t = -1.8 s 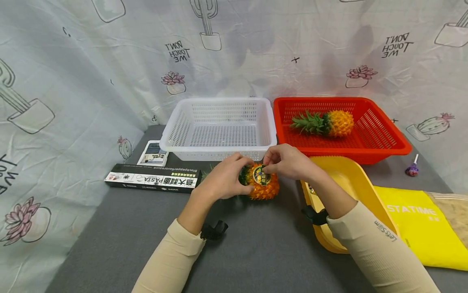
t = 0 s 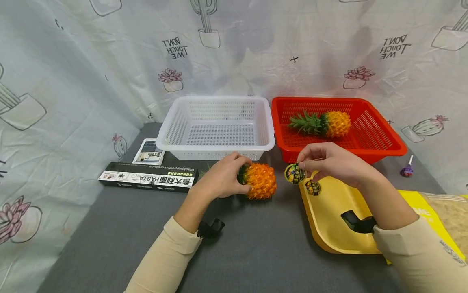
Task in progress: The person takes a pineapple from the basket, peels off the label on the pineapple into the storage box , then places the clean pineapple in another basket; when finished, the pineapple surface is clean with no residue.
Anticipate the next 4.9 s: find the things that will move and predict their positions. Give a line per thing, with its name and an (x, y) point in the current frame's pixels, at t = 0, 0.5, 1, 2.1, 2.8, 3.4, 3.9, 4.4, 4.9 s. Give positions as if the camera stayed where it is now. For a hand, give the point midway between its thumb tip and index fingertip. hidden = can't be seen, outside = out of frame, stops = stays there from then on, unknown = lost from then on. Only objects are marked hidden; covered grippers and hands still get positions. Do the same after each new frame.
round black and gold label: (295, 173) (316, 180) (333, 185) stops
right hand: (298, 167) (319, 172) (335, 178) (335, 177) (310, 167) (278, 164) (258, 173) (254, 177) (251, 179)

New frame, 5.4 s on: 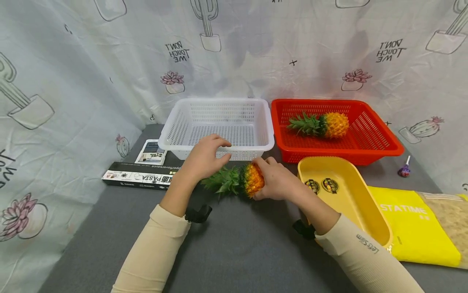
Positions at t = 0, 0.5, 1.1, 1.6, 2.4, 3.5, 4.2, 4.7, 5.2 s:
small orange pineapple: (249, 181) (250, 182) (263, 175) (286, 160) (319, 135) (333, 129) (330, 137) (332, 139) (333, 140)
left hand: (229, 151) (217, 150) stops
right hand: (250, 180) (253, 183) (268, 176) (292, 162) (324, 136) (341, 128) (337, 138) stops

